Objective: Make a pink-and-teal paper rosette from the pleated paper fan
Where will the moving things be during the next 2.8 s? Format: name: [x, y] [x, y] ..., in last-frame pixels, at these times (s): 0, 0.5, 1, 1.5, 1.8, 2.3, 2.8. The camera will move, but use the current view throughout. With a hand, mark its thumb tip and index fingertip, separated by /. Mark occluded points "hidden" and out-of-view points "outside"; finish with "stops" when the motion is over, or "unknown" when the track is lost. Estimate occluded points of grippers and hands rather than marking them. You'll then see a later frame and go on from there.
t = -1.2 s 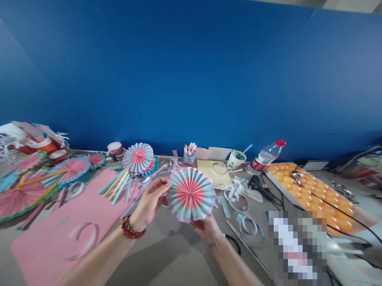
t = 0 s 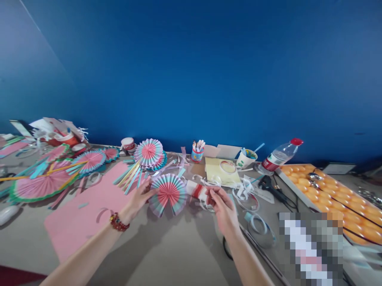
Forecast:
pink-and-teal pleated paper rosette: [168, 195] [157, 205] [163, 183] stops
left hand: [160, 188]/[158, 186] [150, 198]/[148, 196] [158, 178]/[153, 174] [190, 189]/[194, 187] [220, 183]/[221, 185] [224, 187]/[222, 184] [221, 186]/[220, 183]
right hand: [211, 191]/[208, 190] [215, 214]/[213, 216] [219, 220]/[215, 220] [228, 178]/[223, 177] [231, 190]/[227, 191] [230, 194]/[227, 195] [230, 194]/[229, 198]

